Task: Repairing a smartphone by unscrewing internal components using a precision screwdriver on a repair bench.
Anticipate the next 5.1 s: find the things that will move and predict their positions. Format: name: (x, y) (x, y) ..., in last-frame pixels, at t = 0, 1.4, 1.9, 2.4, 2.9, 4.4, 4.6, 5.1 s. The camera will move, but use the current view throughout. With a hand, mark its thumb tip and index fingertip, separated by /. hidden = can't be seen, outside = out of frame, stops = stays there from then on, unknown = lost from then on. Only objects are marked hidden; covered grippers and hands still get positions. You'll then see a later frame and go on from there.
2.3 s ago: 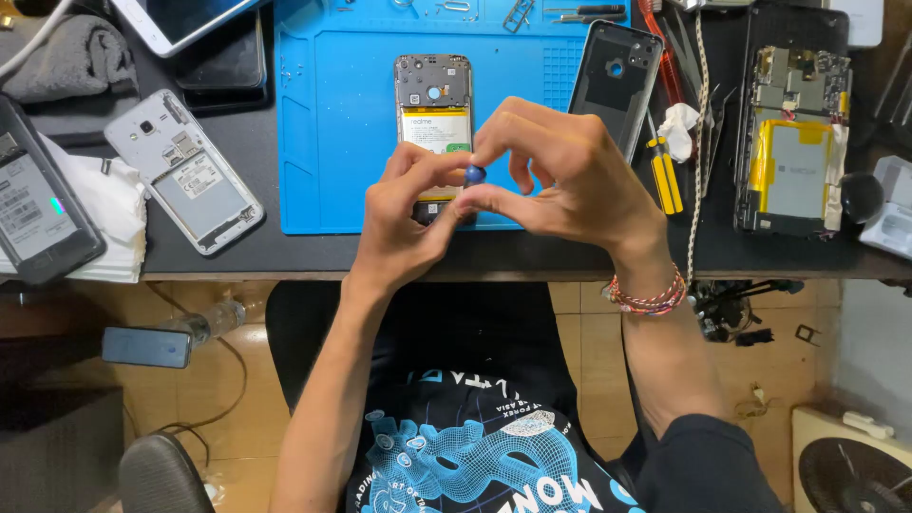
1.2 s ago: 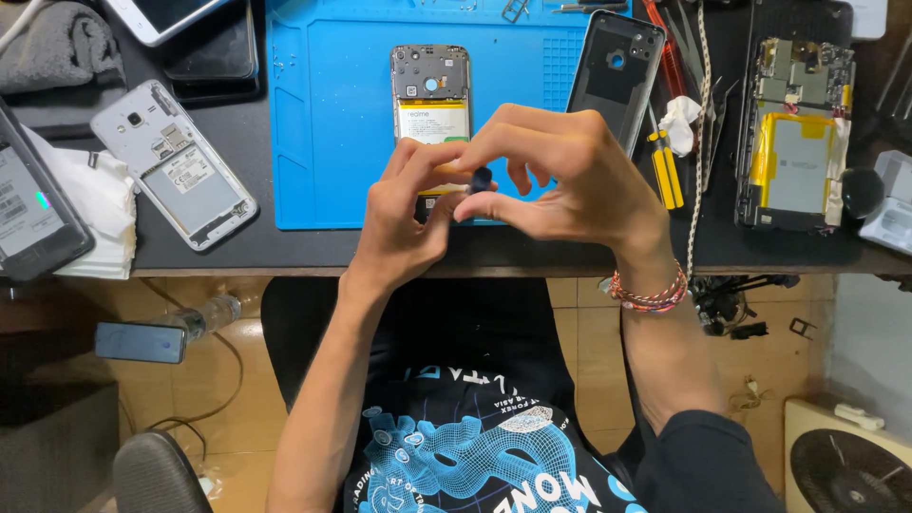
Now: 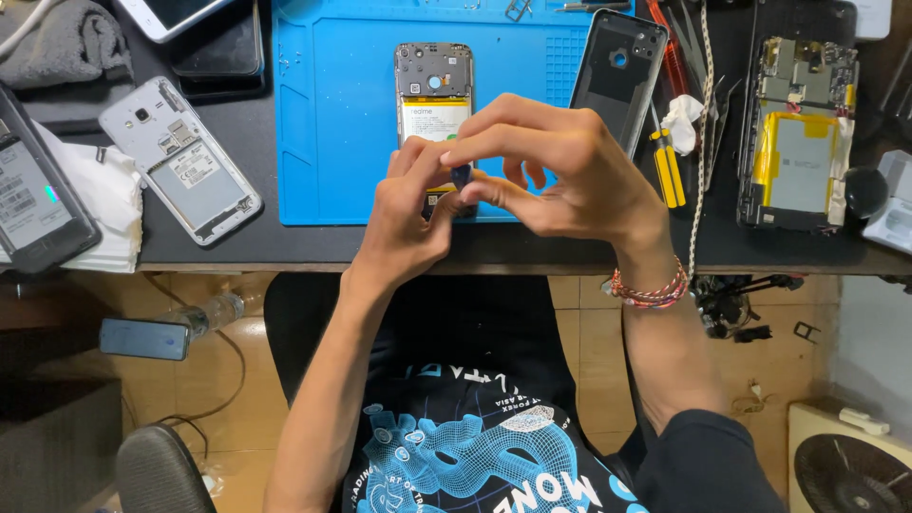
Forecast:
blue precision screwdriver: (462, 177) (500, 177) (488, 170) (482, 175) (475, 179) (474, 162) (479, 155) (365, 68)
left hand: (461, 187)/(467, 158) (470, 189)/(474, 127) (468, 186)/(471, 137) (467, 187)/(471, 146) (460, 187)/(464, 134) (469, 189)/(470, 138) (464, 179)/(456, 120) (200, 110)/(157, 41)
right hand: (462, 190)/(448, 168) (444, 191)/(453, 170) (483, 168)/(467, 166) (470, 180)/(455, 179) (470, 198)/(450, 167) (454, 182)/(489, 161) (468, 163)/(488, 141) (379, 85)/(403, 68)

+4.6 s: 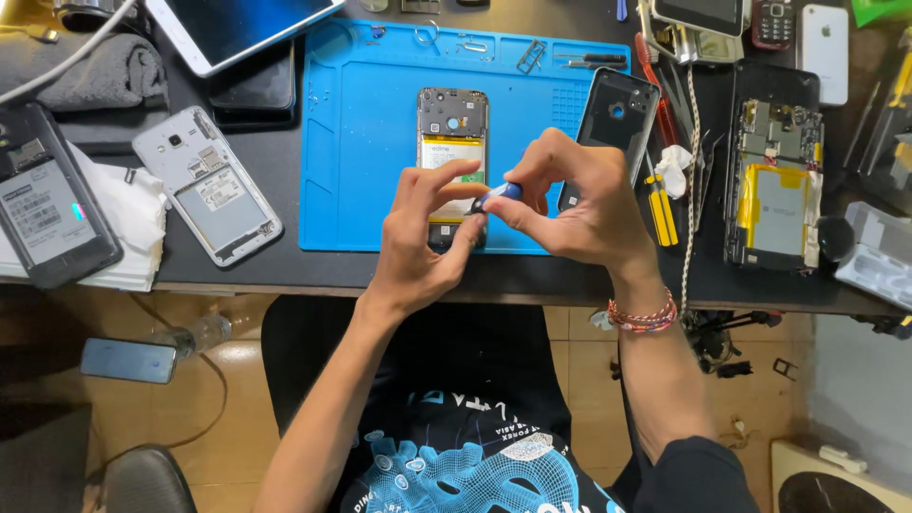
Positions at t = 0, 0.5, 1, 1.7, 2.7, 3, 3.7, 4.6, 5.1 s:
blue precision screwdriver: (500, 194) (397, 112) (340, 92) (438, 165) (451, 186) (450, 187) (449, 188) (445, 186) (437, 189)
left hand: (481, 214)/(479, 162) (245, 143)/(219, 83) (238, 150)/(249, 113) (350, 171)/(347, 162) (365, 188)/(364, 196) (366, 189)/(364, 196) (367, 191)/(361, 202) (354, 182)/(348, 185) (353, 189)/(348, 188)
right hand: (489, 201)/(509, 182) (409, 127)/(433, 115) (352, 108)/(371, 89) (457, 167)/(480, 150) (472, 187)/(496, 169) (473, 189)/(492, 171) (472, 190)/(492, 172) (468, 193)/(490, 172) (464, 197)/(484, 174)

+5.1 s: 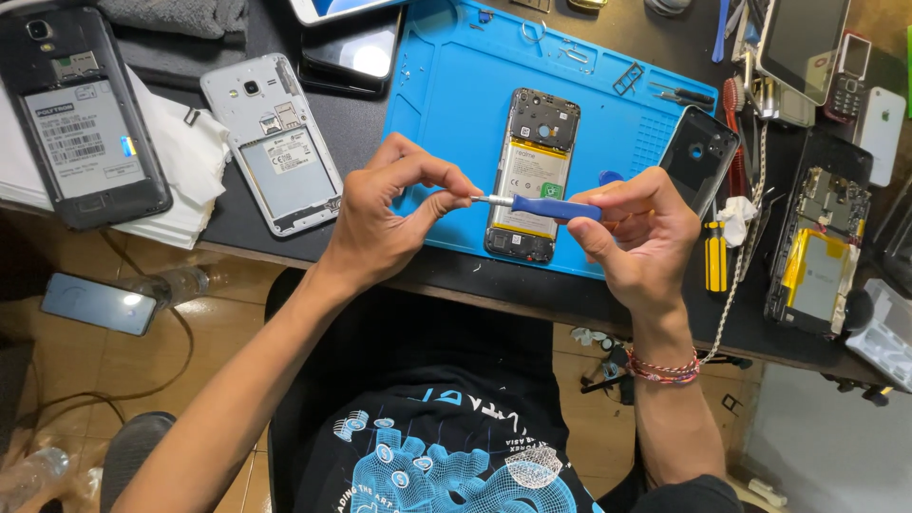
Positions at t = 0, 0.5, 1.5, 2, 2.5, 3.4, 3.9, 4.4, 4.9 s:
blue precision screwdriver: (544, 207) (544, 208) (544, 208) (572, 210) (543, 227) (533, 229) (523, 234) (502, 218) (501, 222)
left hand: (471, 194)/(467, 192) (472, 193)/(465, 193) (469, 200)/(473, 198) (457, 197)/(475, 173) (450, 198)/(471, 192) (447, 203)/(466, 194) (444, 205)/(463, 196) (442, 212)/(461, 200) (441, 216)/(449, 207)
right hand: (574, 222)/(598, 202) (573, 223)/(596, 203) (569, 215)/(593, 193) (599, 213)/(610, 190) (556, 231)/(562, 208) (540, 232)/(553, 215) (530, 242)/(540, 223) (484, 225)/(494, 215) (492, 237)/(476, 213)

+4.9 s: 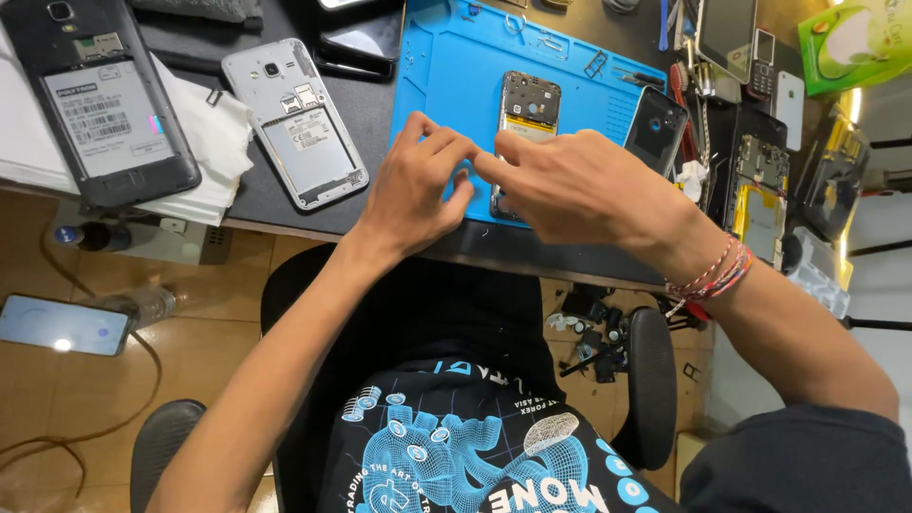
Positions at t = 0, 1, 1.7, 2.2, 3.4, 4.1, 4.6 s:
left hand: (459, 175)/(468, 165) (508, 198)/(511, 187) (514, 200)/(523, 179) (505, 191)/(512, 191) (505, 188)/(512, 191) (511, 190)/(515, 195) (487, 188)/(504, 191)
right hand: (509, 187)/(496, 166) (503, 191)/(535, 168) (522, 189)/(547, 176) (537, 175)/(548, 171) (529, 180)/(554, 175) (532, 185)/(550, 176) (539, 182)/(526, 174)

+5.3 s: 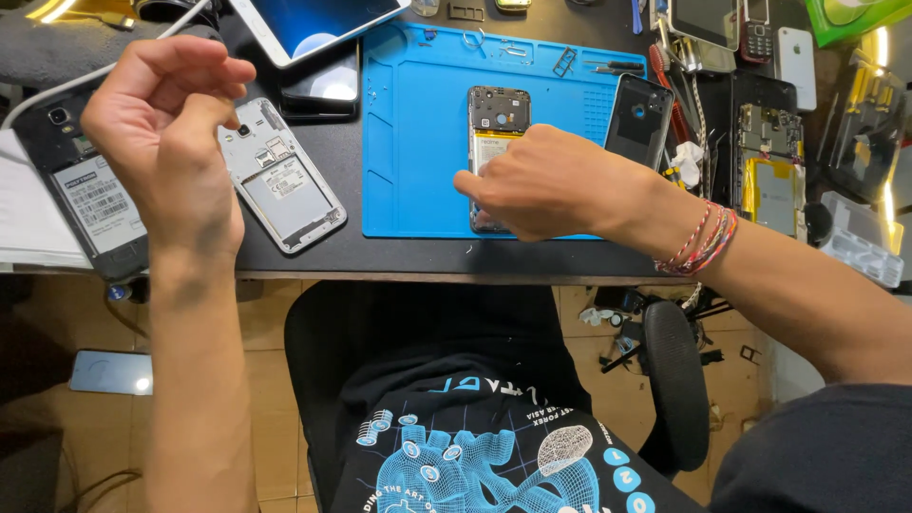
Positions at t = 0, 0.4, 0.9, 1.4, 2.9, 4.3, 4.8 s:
blue precision screwdriver: hidden hidden hidden hidden (433, 56) (581, 120) (580, 130)
left hand: (228, 106)/(222, 57) (234, 107)/(246, 65) (276, 108)/(290, 77) (302, 115)/(322, 92) (332, 130)/(362, 126) (511, 144)/(506, 145) (516, 149)/(507, 154)
right hand: (481, 214)/(497, 191) (492, 191)/(490, 186) (462, 204)/(488, 185) (476, 198)/(498, 188) (435, 65)/(423, 47) (578, 129)/(566, 114) (576, 137)/(564, 127)

